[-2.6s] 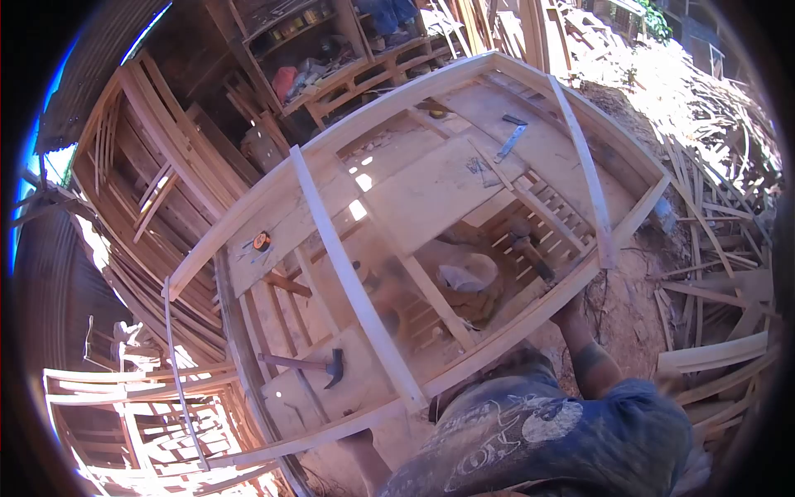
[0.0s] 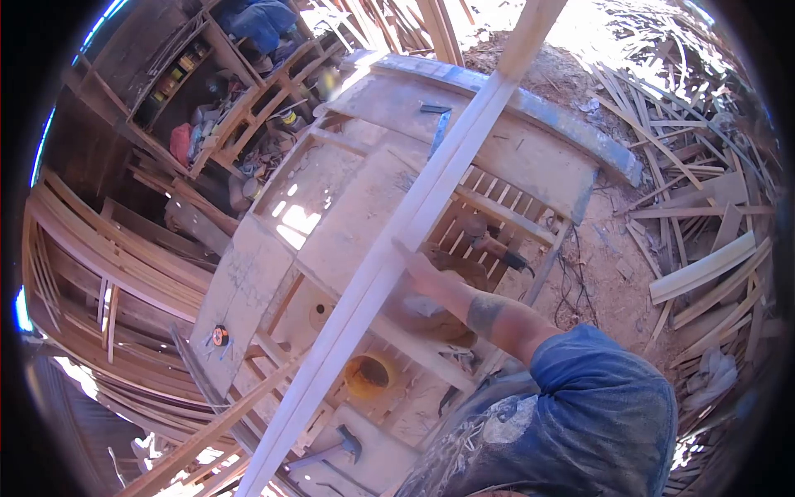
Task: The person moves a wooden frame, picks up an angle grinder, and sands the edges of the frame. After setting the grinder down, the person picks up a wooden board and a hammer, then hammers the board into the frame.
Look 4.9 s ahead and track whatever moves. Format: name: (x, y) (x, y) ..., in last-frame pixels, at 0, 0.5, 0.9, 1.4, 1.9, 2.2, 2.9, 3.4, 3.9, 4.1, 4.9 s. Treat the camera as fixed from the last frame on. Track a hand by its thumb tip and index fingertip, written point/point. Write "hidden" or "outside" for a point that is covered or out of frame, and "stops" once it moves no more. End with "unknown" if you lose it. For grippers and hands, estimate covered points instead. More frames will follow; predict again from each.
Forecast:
wooden frame: (379, 276) (429, 372) (460, 427) (487, 472) (371, 482) (327, 405) (328, 341) (375, 373) (394, 391) (377, 396) (573, 226)

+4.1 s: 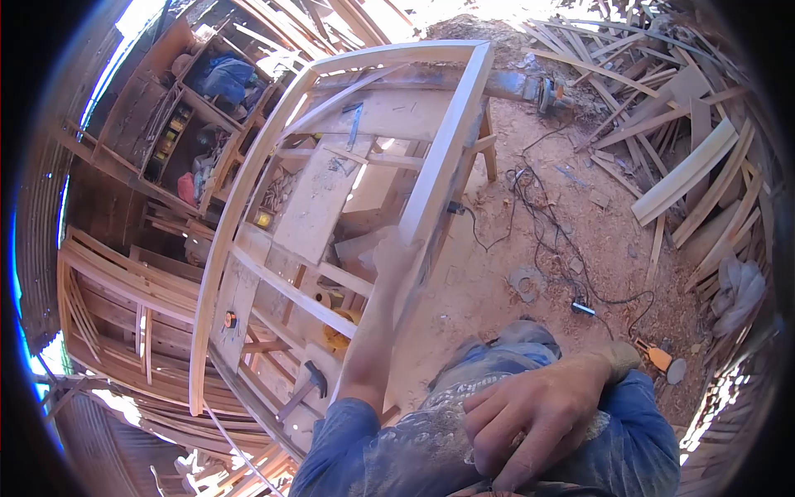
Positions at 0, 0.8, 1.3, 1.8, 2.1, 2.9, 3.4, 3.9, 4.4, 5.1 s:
wooden frame: (296, 296) (450, 146) stops
orange angle grinder: (658, 359) (658, 359) (658, 359) (661, 359) (675, 359) (672, 215) (608, 84) (566, 53) (506, 21) (497, 40)
left hand: (420, 244)/(396, 236) (445, 266)/(432, 249) (534, 367)/(525, 364) (573, 346)/(562, 350) (590, 342)/(579, 346) (620, 178)/(611, 177) (583, 92)/(579, 101) (564, 57)/(555, 67) (528, 15)/(520, 23) (526, 19)/(528, 25)
right hand: (521, 481)/(500, 483) (580, 360)/(575, 355) (629, 375)/(623, 376) (644, 336)/(638, 338) (675, 348)/(673, 348) (707, 229)/(707, 224) (669, 81)/(657, 65) (612, 41)/(608, 42) outside/(531, 12) outside/(469, 11)

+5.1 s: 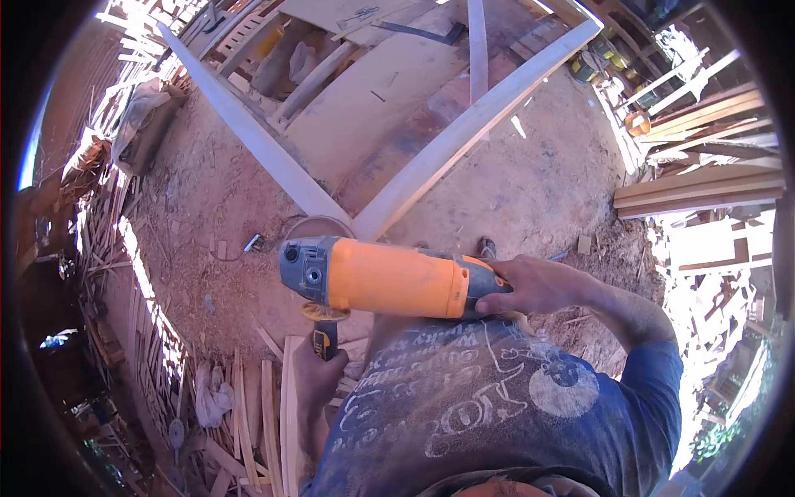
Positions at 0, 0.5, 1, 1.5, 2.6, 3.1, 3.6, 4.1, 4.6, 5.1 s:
orange angle grinder: (391, 280) (590, 165) (434, 252) (408, 267) (415, 280) (431, 263) (395, 271) (313, 133) (286, 95) (385, 207)
left hand: (341, 351)/(336, 342) (504, 169)/(491, 154) (394, 290)/(368, 281) (377, 301)/(365, 292) (377, 301)/(367, 293) (402, 277)/(390, 269) (386, 309)/(374, 308) (322, 191)/(317, 201) (270, 159)/(253, 166) (388, 264)/(379, 270)
right hand: (480, 306)/(484, 281) (634, 205)/(618, 210) (541, 266)/(530, 242) (519, 292)/(517, 263) (514, 319)/(514, 284) (512, 312)/(513, 277) (523, 283)/(515, 252) (406, 92)/(412, 97) (336, 54)/(362, 65) (495, 171)/(479, 157)

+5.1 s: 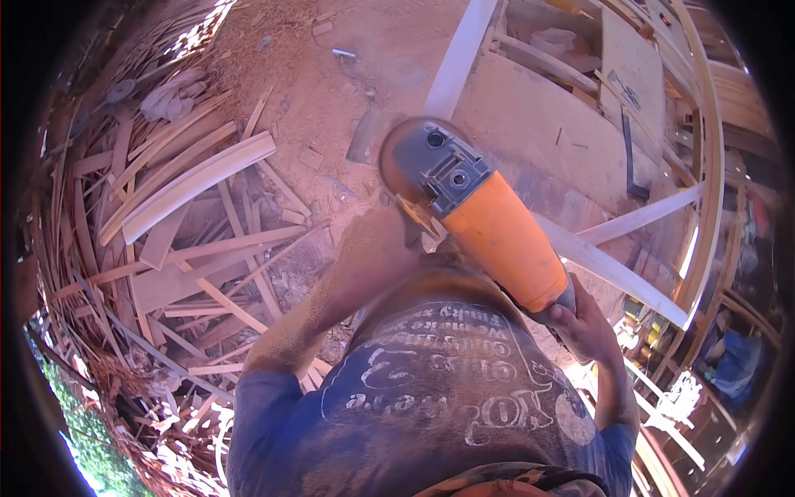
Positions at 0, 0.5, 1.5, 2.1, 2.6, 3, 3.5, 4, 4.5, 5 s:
orange angle grinder: (491, 227) (518, 318) (547, 326) (662, 377) (707, 333) (717, 326) (709, 330) (718, 315) (709, 327) (713, 320)
left hand: (419, 237)/(406, 227) (461, 259)/(462, 246) (507, 296)/(505, 275) (665, 358)/(665, 345) (701, 325)/(700, 316) (708, 333)/(706, 326) (695, 347)/(691, 344) (704, 322)/(704, 319) (693, 348)/(691, 345) (700, 338)/(697, 337)
right hand: (551, 310)/(550, 277) (503, 401)/(504, 371) (548, 405)/(549, 376) (641, 419)/(640, 406) (699, 373)/(699, 357) (716, 353)/(714, 337) (717, 346)/(715, 329) (724, 326)/(721, 313) (718, 337)/(716, 324) (720, 330)/(717, 317)

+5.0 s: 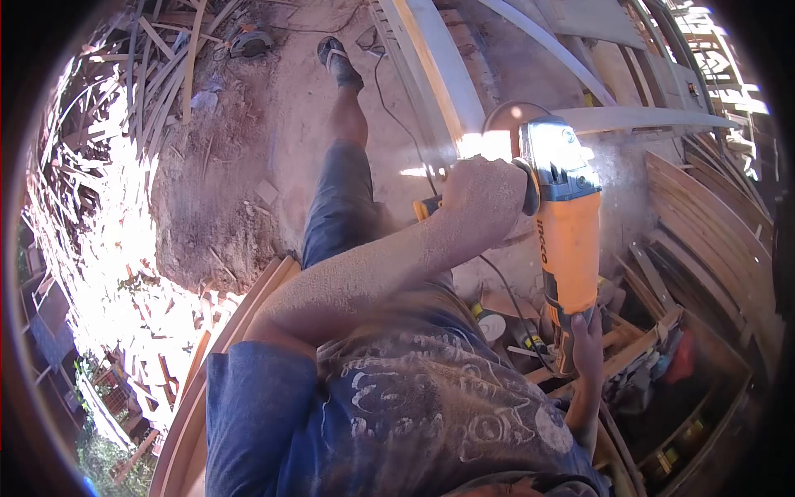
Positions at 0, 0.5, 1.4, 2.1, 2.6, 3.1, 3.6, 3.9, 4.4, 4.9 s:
orange angle grinder: (566, 230) (568, 227) (641, 204) (565, 203) (582, 208) (580, 208) (578, 217) (554, 221) (639, 194) (706, 180)
left hand: (508, 200)/(502, 193) (516, 191)/(514, 183) (602, 154)/(593, 143) (502, 195)/(495, 185) (533, 202)/(530, 190) (528, 204)/(525, 193) (523, 204)/(519, 194) (504, 216)/(489, 199) (621, 177)/(612, 166) (675, 124)/(671, 116)
right hand: (574, 317)/(578, 292) (569, 312)/(575, 291) (643, 273)/(632, 268) (598, 288)/(595, 259) (601, 293)/(599, 268) (600, 293)/(599, 265) (594, 300)/(594, 274) (580, 307)/(582, 277) (651, 267)/(644, 249) (713, 207)/(701, 217)

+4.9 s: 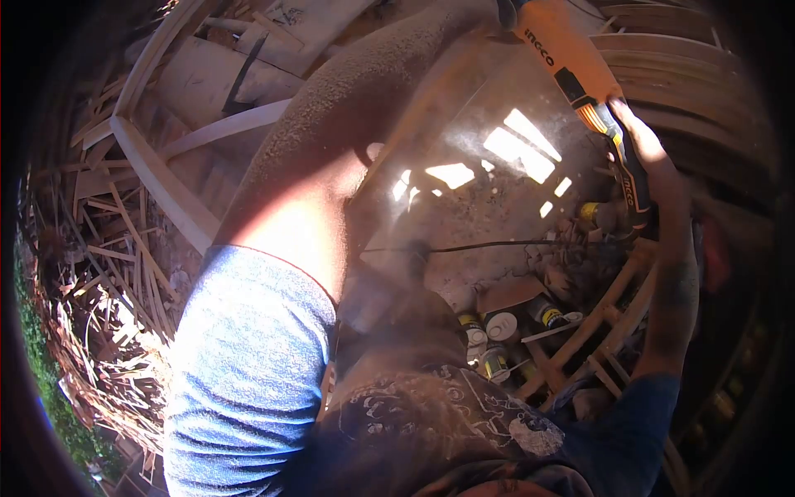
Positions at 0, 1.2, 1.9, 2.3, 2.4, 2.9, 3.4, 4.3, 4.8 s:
orange angle grinder: (574, 68) (322, 301) (288, 340) (195, 309) (192, 309) (258, 378) (301, 345) (456, 198) (337, 303)
left hand: (465, 39)/(455, 33) (282, 333)/(278, 332) (249, 352)/(249, 344) (170, 293)/(170, 283) (169, 291)/(170, 281) (223, 350)/(223, 330) (250, 324)/(251, 311) (349, 202)/(349, 184) (286, 329)/(280, 318)
right hand: (613, 102)/(605, 131) (409, 361)/(421, 309) (329, 419)/(350, 382) (216, 381)/(246, 357) (208, 380)/(241, 357) (251, 430)/(282, 420) (315, 420)/(345, 396) (520, 263)/(522, 242) (418, 363)/(428, 320)

